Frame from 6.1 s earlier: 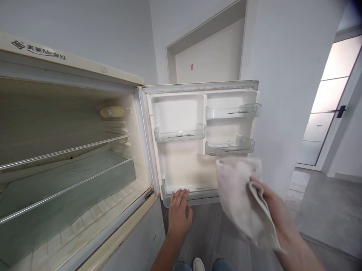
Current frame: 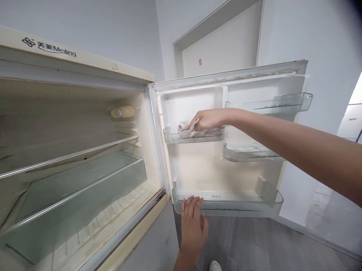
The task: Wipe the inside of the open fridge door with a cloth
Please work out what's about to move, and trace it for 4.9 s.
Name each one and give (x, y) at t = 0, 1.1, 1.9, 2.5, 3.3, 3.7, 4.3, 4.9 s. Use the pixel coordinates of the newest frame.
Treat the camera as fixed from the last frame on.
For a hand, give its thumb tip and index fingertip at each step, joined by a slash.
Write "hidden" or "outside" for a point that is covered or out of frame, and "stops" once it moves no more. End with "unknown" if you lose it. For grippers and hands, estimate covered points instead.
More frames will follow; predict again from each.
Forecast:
white cleaning cloth: (195, 131) (250, 104) (235, 120) (226, 130) (175, 141) (181, 160) (170, 155) (199, 152)
left hand: (198, 215)/(203, 200) (199, 215)/(204, 200) (189, 217)/(186, 215) (173, 205)/(187, 201) (173, 203)/(187, 201) (173, 202)/(187, 201) (177, 199)/(179, 196) (179, 197)/(176, 195)
right hand: (195, 134)/(191, 132) (256, 110)/(255, 104) unknown

